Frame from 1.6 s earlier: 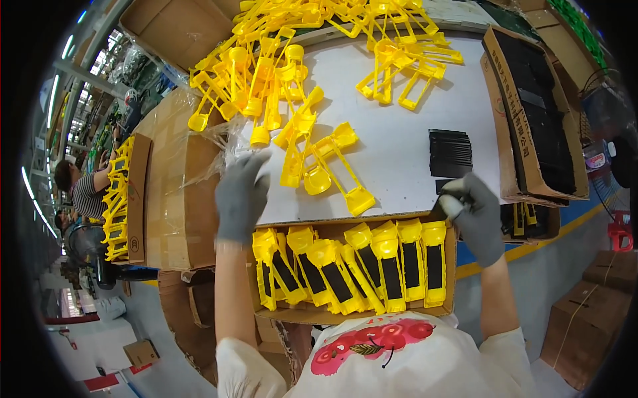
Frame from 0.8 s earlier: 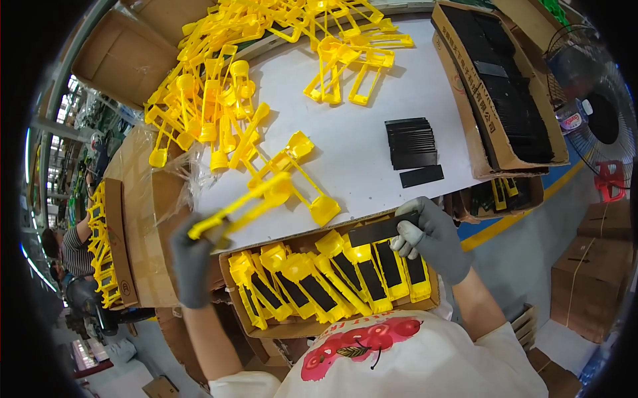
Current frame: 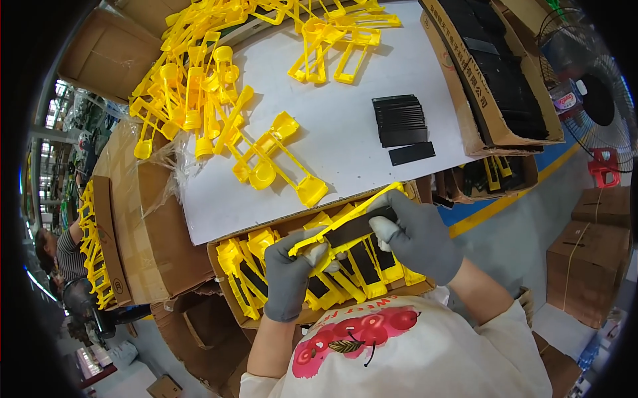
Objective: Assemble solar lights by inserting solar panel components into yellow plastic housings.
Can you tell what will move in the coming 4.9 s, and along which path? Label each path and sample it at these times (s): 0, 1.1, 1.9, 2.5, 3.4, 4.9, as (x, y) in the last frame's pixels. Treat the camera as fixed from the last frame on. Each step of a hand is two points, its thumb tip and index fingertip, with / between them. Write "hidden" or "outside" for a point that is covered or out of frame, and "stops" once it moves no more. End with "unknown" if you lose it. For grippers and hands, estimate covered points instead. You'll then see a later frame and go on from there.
yellow plastic housing: (344, 220) (237, 292) (248, 272) stops
black solar panel: (359, 227) (238, 295) (247, 273) stops
yellow plastic housing: (249, 157) (249, 157) (235, 164) (300, 187) (358, 217) (270, 258)
black solar panel: (412, 153) (412, 153) (400, 155) (391, 189) (367, 223) (273, 265)
left hand: (324, 247)/(327, 230) (227, 288)/(222, 272) (225, 186)/(229, 188) (272, 219)/(271, 198) (335, 243)/(334, 225) (285, 192)/(311, 164)
right hand: (375, 221)/(376, 210) (375, 258)/(375, 222) (406, 164)/(404, 147) (407, 183)/(414, 165) (377, 219)/(386, 207) (418, 162)/(418, 149)

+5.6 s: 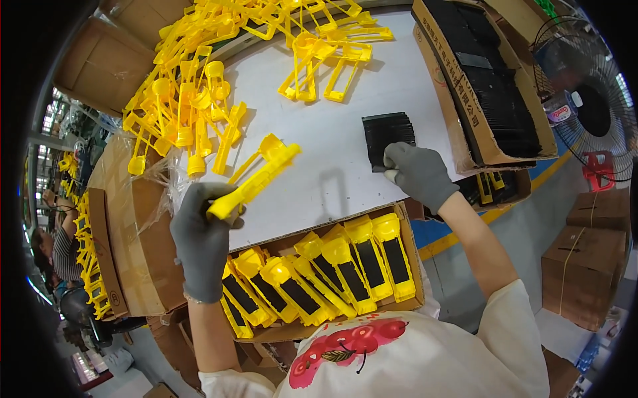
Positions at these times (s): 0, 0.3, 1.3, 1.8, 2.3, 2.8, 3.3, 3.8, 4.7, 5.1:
yellow plastic housing: (254, 180) (305, 230) (338, 243) (340, 264) (276, 305) (285, 297) stops
black solar panel: (387, 166) (395, 216) (352, 247) (350, 271) (281, 304) (289, 301) stops
yellow plastic housing: (256, 159) (256, 159) (256, 159) (256, 159) (256, 159) (256, 159) (241, 178) (269, 217) (336, 244) (338, 267)
black solar panel: hidden hidden hidden hidden hidden hidden (384, 169) (401, 187) (349, 252) (348, 274)
left hand: (226, 211)/(228, 197) (276, 253)/(278, 232) (315, 270)/(318, 249) (323, 281)/(324, 263) (259, 310)/(260, 298) (241, 196)/(251, 166) (239, 159)/(248, 146) (245, 244)/(252, 229) (317, 269)/(319, 253) (320, 280)/(321, 264)
right hand: (386, 174)/(386, 157) (400, 204)/(400, 193) (362, 247)/(363, 232) (371, 261)/(372, 241) (356, 300)/(357, 277) (391, 214)/(392, 197) (384, 177)/(387, 161) (392, 177)/(399, 168) (359, 250)/(362, 235) (369, 265)/(367, 241)

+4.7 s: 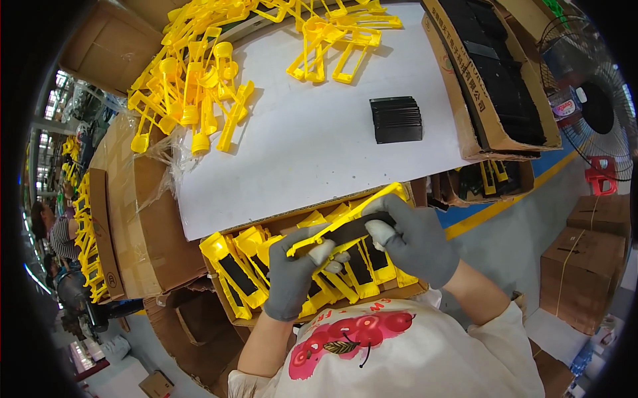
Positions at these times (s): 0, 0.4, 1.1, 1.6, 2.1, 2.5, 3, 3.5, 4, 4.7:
yellow plastic housing: (344, 220) (346, 245) (319, 261) (324, 251) stops
black solar panel: (357, 229) (355, 252) (324, 268) (328, 256) stops
bunch of yellow plastic housings: (211, 97) (211, 97) (211, 97) (210, 100) (259, 108) (278, 107) (277, 117) stops
yellow plastic housing: hidden hidden hidden hidden (275, 158) (301, 169) (303, 161) (280, 183) (346, 218) (355, 217)
black solar panel: hidden hidden hidden hidden hidden hidden (394, 141) (397, 135) (364, 224) (369, 232)
left hand: (325, 244)/(327, 229) (327, 256)/(328, 239) (307, 248)/(298, 220) (221, 87)/(193, 79) (261, 142)/(247, 116) (282, 159)/(297, 122) (297, 151)/(323, 127) (237, 204)/(240, 185) (317, 240)/(321, 224) (327, 245)/(329, 229)
right hand: (369, 224)/(372, 210) (377, 242)/(376, 218) (372, 259)/(376, 237) (381, 233)/(386, 218) (385, 222)/(386, 213) (406, 201)/(405, 194) (404, 149)/(402, 135) (403, 146)/(405, 126) (380, 224)/(377, 211) (383, 228)/(394, 217)

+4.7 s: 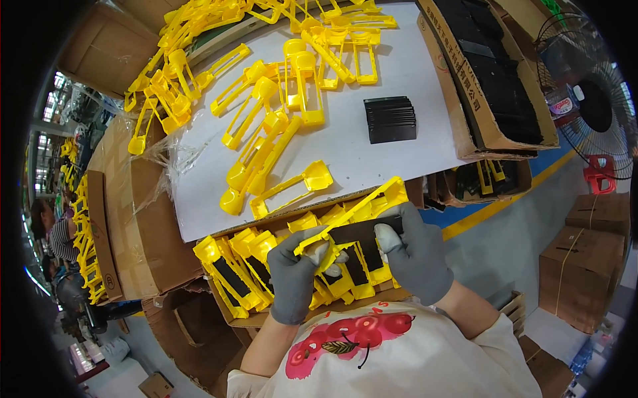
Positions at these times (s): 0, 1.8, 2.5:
yellow plastic housing: (349, 217) (371, 284) (399, 266)
black solar panel: (363, 232) (375, 282) (406, 265)
left hand: (321, 245)/(323, 229) (333, 288)/(344, 281) (358, 282)/(372, 280)
right hand: (377, 228)/(388, 217) (401, 294)/(396, 257) (466, 234)/(449, 221)

